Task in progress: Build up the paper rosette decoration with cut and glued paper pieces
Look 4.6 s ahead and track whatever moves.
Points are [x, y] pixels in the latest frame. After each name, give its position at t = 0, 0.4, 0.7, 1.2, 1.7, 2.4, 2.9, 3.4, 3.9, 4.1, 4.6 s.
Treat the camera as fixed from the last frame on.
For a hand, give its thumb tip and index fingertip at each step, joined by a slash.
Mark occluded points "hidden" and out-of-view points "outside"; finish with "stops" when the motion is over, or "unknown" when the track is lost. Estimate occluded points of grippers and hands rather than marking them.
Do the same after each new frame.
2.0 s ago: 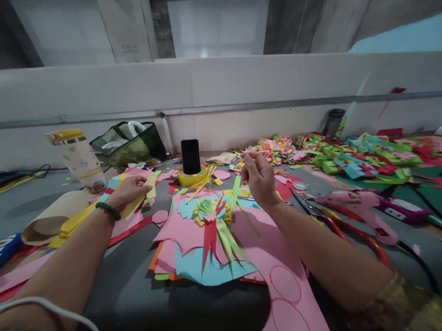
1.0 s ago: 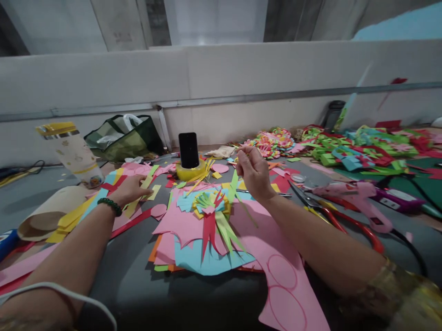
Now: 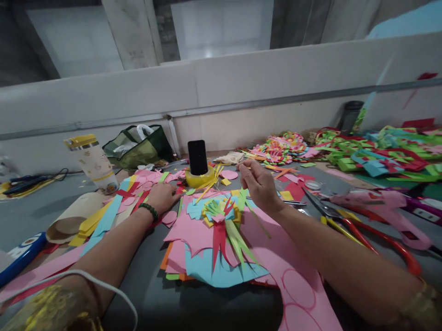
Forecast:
small red paper piece: [179, 192] [179, 192] [182, 190] [195, 189] [218, 188] [228, 209] [179, 177] [207, 182] [274, 194] [236, 169] [246, 193]
red and yellow handled scissors: [335, 221] [335, 221] [335, 221] [335, 221] [335, 221] [335, 221] [335, 221] [335, 221] [335, 221] [335, 221] [344, 226]
left hand: [181, 192]/[175, 197] [175, 191]/[175, 195] [180, 193]/[178, 198] [166, 181]/[166, 185] [204, 198]/[213, 194] [221, 209]/[221, 213] [178, 180]/[178, 176] [179, 181]/[177, 177] [270, 187]/[262, 192] [240, 168]/[233, 170] [249, 190]/[245, 191]
right hand: [240, 165]/[238, 170] [238, 167]/[237, 174] [234, 172]/[234, 178] [233, 171]/[234, 179] [223, 185]/[225, 181] outside/[432, 175] [260, 181]/[259, 181] [262, 165]/[265, 165] [295, 195]/[291, 192] [324, 200]/[318, 197] [355, 236]/[355, 219]

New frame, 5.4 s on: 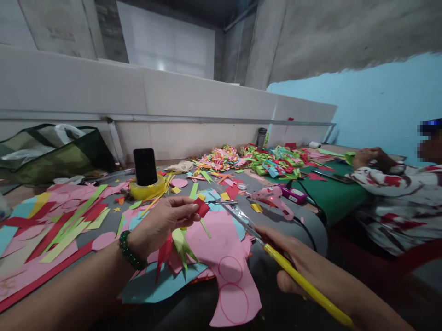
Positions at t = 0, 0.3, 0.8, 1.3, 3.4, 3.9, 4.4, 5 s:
small red paper piece: [202, 208] [203, 210] [206, 211] [206, 213] [170, 238] [168, 238] hidden hidden
red and yellow handled scissors: [266, 246] [258, 252] [256, 252] [258, 255] [244, 216] stops
pink hot glue gun: [272, 197] [272, 197] [272, 197] [272, 197] [199, 204] [188, 213] stops
left hand: [201, 206]/[201, 209] [205, 208]/[203, 215] [207, 210]/[204, 215] [206, 211]/[203, 214] [169, 260]/[171, 273] [167, 260]/[167, 272] stops
right hand: [270, 279]/[252, 227] [259, 292]/[243, 233] [256, 292]/[244, 249] [254, 284]/[249, 254] [199, 215]/[206, 222] [190, 224]/[205, 233] [191, 223]/[204, 232] [192, 222]/[210, 230]

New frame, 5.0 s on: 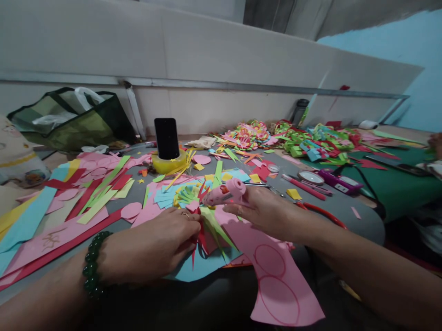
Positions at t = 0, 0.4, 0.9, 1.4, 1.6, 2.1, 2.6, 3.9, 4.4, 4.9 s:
small red paper piece: hidden hidden hidden hidden hidden hidden hidden [197, 222] [201, 217] [205, 212]
pink hot glue gun: [227, 193] [227, 195] [229, 194] [228, 198] [226, 194] [228, 197] hidden [220, 180] [347, 149] [345, 172]

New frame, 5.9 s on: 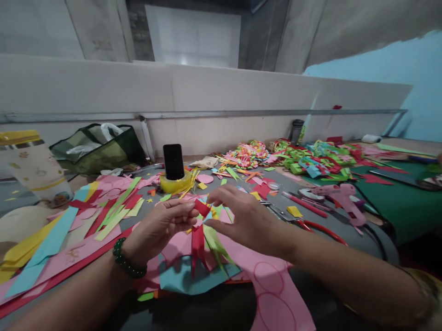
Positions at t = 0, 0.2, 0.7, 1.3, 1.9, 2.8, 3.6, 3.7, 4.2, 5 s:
multicolored paper rosette: [201, 225] [201, 225] [201, 225] [201, 225] [201, 225] [201, 225] [201, 225] [201, 225] [201, 225] [198, 214]
small red paper piece: [202, 208] [199, 205] [199, 217] [199, 222] [201, 225] [201, 223] [201, 225] [201, 225] [198, 226] [202, 223]
left hand: [196, 204]/[197, 207] [194, 203]/[196, 205] [191, 220]/[195, 221] [190, 224]/[202, 220] [187, 227]/[200, 224] [184, 230]/[197, 225] [185, 229]/[197, 226] [185, 228]/[197, 225] [186, 226]/[197, 221] [198, 212]/[194, 205]
right hand: [211, 218]/[212, 207] [205, 215]/[201, 211] [204, 222]/[202, 221] [205, 225]/[203, 228] [217, 218]/[201, 222] [212, 220]/[198, 226] [212, 216]/[198, 222] [210, 217]/[197, 224] [211, 215]/[198, 221] [209, 205]/[207, 190]

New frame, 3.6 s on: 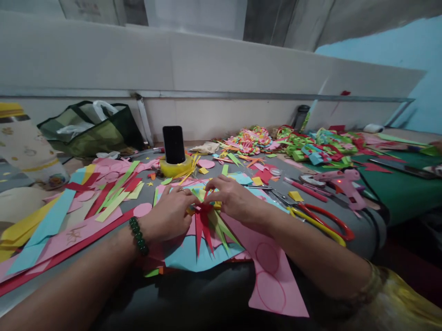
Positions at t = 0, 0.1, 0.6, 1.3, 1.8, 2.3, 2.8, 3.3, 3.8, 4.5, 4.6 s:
multicolored paper rosette: [203, 203] [203, 203] [203, 203] [204, 197] [200, 198] [201, 192] [203, 186] [142, 161] [197, 172] [184, 175] [182, 176]
small red paper piece: [205, 208] [205, 208] [202, 209] [206, 206] [200, 206] [201, 204] [202, 202] [147, 167] [194, 180] hidden hidden
lime green paper strip: [224, 171] [224, 171] [224, 171] [224, 171] [224, 171] [229, 208] [268, 219] stops
left hand: [189, 211]/[201, 209] [189, 211]/[201, 208] [190, 209]/[201, 205] [203, 196]/[198, 189] [198, 196]/[199, 183] unknown
right hand: [216, 200]/[202, 205] [214, 201]/[201, 207] [215, 199]/[202, 204] [214, 188]/[211, 174] [209, 183]/[210, 180] [265, 144]/[261, 169] [246, 157]/[214, 153] [264, 137]/[254, 155] [246, 146]/[222, 156] [284, 134]/[271, 153] [277, 135]/[265, 155]

